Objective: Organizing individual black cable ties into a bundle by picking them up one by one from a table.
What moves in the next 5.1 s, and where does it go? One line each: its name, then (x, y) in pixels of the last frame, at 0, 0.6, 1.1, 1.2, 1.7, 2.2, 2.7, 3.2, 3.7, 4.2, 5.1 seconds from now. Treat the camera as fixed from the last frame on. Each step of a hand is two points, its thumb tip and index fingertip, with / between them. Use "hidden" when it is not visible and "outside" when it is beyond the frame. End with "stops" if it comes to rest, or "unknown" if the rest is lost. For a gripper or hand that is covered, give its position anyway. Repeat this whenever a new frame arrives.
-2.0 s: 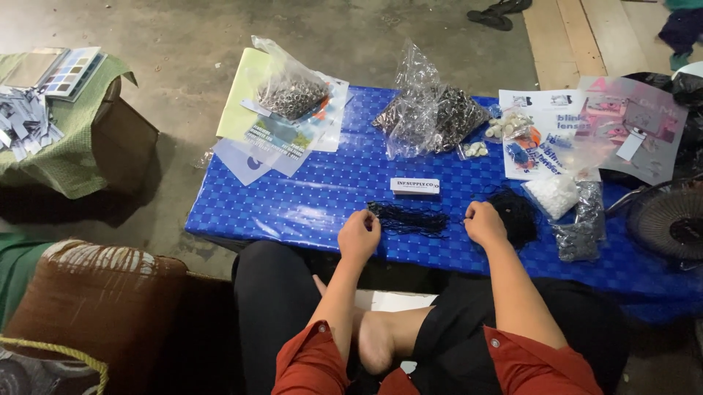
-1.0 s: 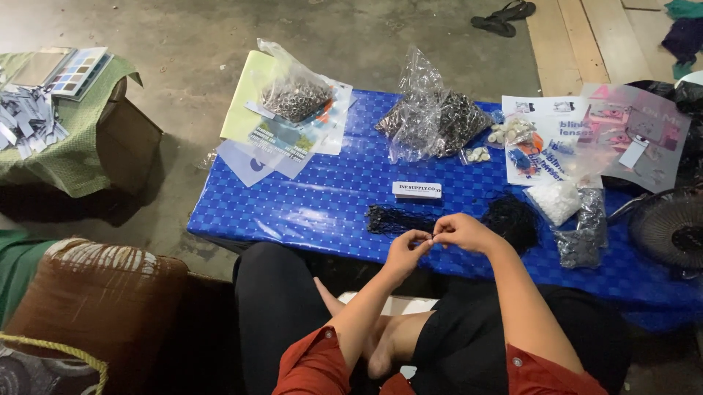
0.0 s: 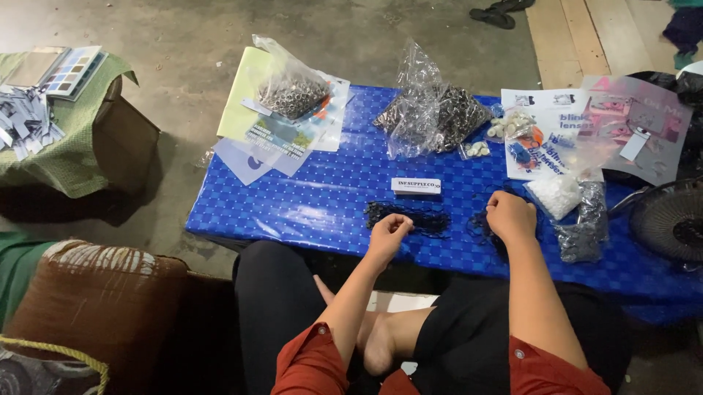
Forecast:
black cable tie: hidden hidden hidden hidden hidden hidden hidden (458, 214) (424, 227) (423, 226) (418, 216)
left hand: (411, 221)/(413, 222) (412, 230)/(410, 230) (374, 219)/(375, 215) (371, 223)/(374, 221) (370, 217)/(373, 212) (381, 220)/(385, 216) (384, 221)/(388, 218) (386, 224)/(391, 220) (423, 229)/(426, 221) (428, 228)/(426, 223) (391, 221)/(392, 213)
right hand: (488, 206)/(489, 209) (424, 225)/(420, 228) (444, 221)/(443, 225) (440, 225)/(440, 227) (487, 208)/(481, 206) (473, 222)/(469, 221) (465, 222)/(466, 224) (460, 213)/(462, 213) (425, 227)/(424, 221) (425, 227)/(423, 218) (445, 218)/(441, 214)

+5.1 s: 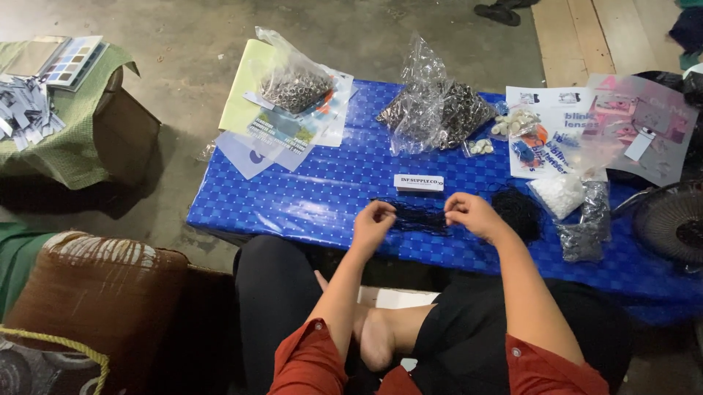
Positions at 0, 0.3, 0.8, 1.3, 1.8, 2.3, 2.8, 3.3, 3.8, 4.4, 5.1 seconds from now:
black cable tie: hidden hidden (478, 203) (434, 221) (422, 209) (410, 218) hidden hidden hidden hidden hidden
black cable tie: hidden hidden hidden hidden hidden hidden hidden hidden (437, 236) (417, 223) (410, 231)
left hand: (393, 219)/(394, 210) (376, 224)/(378, 216) (378, 223)/(381, 219) (440, 236)/(444, 230) (389, 208)/(398, 204) (372, 211)/(374, 206) (372, 215)/(374, 213) (400, 224)/(406, 221) (441, 240)/(438, 233) (385, 220)/(382, 220) (370, 227)/(369, 227)
right hand: (447, 217)/(443, 212) (453, 225)/(450, 223) (477, 202)/(474, 199) (434, 214)/(428, 208) (455, 197)/(454, 190) (447, 221)/(445, 224) (479, 206)/(478, 209) (471, 225)/(470, 227) (439, 239)/(443, 242) (449, 225)/(449, 231) (444, 232)/(447, 238)

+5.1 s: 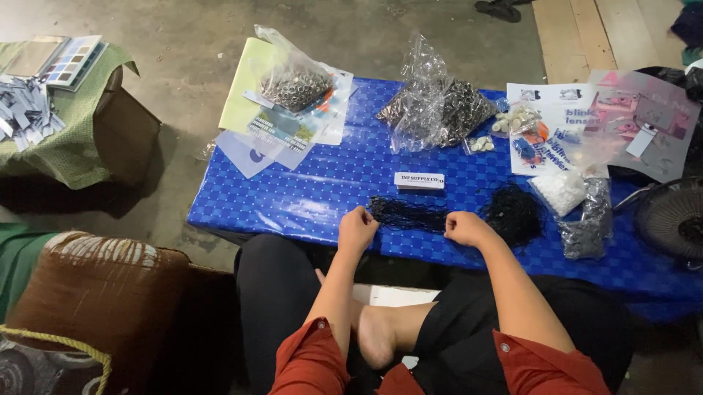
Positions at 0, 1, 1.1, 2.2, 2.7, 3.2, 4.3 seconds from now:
black cable tie: hidden hidden hidden (450, 225) (435, 226) (419, 218) hidden
left hand: (371, 225)/(370, 225) (368, 220)/(369, 220) (370, 216)/(371, 215) (447, 241)/(447, 228) (438, 231)/(435, 226) (403, 209)/(404, 209) (386, 218)/(382, 212)
right hand: (445, 230)/(449, 236) (491, 210)/(486, 211) (496, 216)/(493, 213) (453, 220)/(454, 228) (438, 224)/(437, 229) (434, 218)/(435, 229) (475, 209)/(475, 219)

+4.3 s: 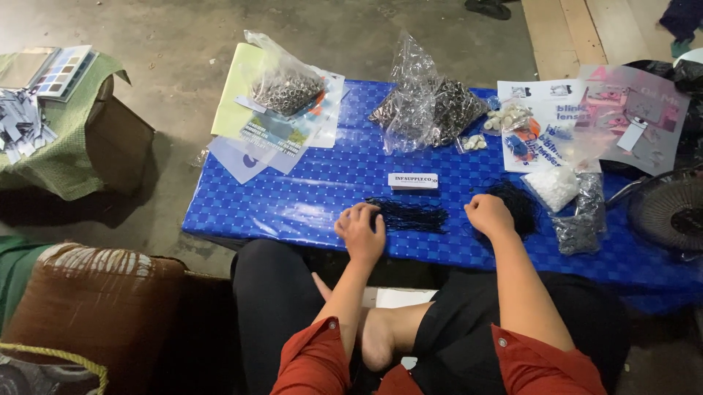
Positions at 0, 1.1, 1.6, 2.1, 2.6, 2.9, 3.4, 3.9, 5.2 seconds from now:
black cable tie: hidden (419, 227) (411, 224) (401, 216) (400, 223) hidden hidden hidden hidden
black cable tie: hidden hidden hidden hidden hidden hidden (452, 204) (422, 224) (407, 216)
left hand: (380, 219)/(376, 213) (416, 232)/(413, 224) (407, 225)/(403, 228) (369, 216)/(364, 220) (363, 219)/(359, 222) (362, 215)/(360, 216) (381, 215)/(380, 215) (419, 230)/(419, 224) (367, 218)/(365, 217)
right hand: (469, 207)/(469, 217) (422, 227)/(413, 228) (416, 221)/(414, 228) (437, 218)/(435, 220) (437, 221)/(438, 229) (477, 204)/(473, 200) (454, 203)/(456, 201) (422, 224)/(416, 218) (452, 218)/(444, 216)

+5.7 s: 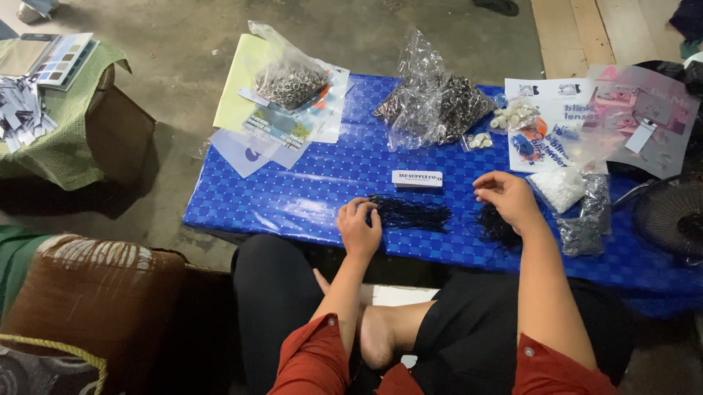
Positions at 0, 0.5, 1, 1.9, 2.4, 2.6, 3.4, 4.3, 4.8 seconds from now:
black cable tie: (478, 196) (435, 215) (424, 206) hidden hidden hidden hidden hidden hidden
black cable tie: hidden hidden hidden hidden hidden hidden hidden (464, 210) (411, 219)
left hand: (374, 213)/(375, 210) (435, 230)/(439, 223) (394, 209)/(402, 206) (375, 219)/(376, 216) (385, 221)/(389, 218) (401, 229)/(408, 226) (404, 235)/(410, 224) (444, 207)/(440, 206) (374, 217)/(370, 218)
right hand: (480, 193)/(475, 183) (436, 211)/(433, 201) (454, 202)/(448, 196) (469, 208)/(463, 203) (474, 215)/(471, 219) (470, 206)/(469, 206) (473, 221)/(473, 218) (465, 209)/(464, 214) (450, 225)/(450, 227)

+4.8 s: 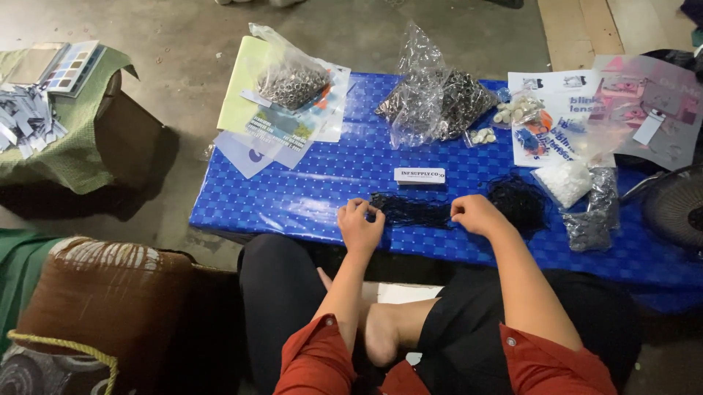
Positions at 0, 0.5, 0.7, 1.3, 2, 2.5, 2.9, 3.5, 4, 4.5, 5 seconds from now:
black cable tie: hidden hidden hidden (453, 208) (429, 208) (410, 217) hidden hidden hidden hidden hidden
black cable tie: hidden hidden hidden hidden hidden hidden hidden (468, 207) (422, 227) (414, 228) (406, 212)
left hand: (377, 214)/(373, 215) (373, 219)/(369, 221) (374, 220)/(370, 215) (449, 206)/(449, 204) (406, 207)/(404, 208) (372, 216)/(367, 218) (372, 216)/(367, 216) (389, 216)/(389, 217) (415, 236)/(413, 224) (410, 233)/(408, 230) (382, 216)/(377, 216)
right hand: (454, 221)/(454, 223) (457, 223)/(458, 226) (464, 216)/(463, 218) (457, 207)/(454, 213) (455, 210)/(454, 216) (451, 220)/(451, 223) (465, 220)/(468, 214) (470, 207)/(465, 199) (422, 228)/(422, 226) (417, 226)/(413, 228) (433, 213)/(433, 214)

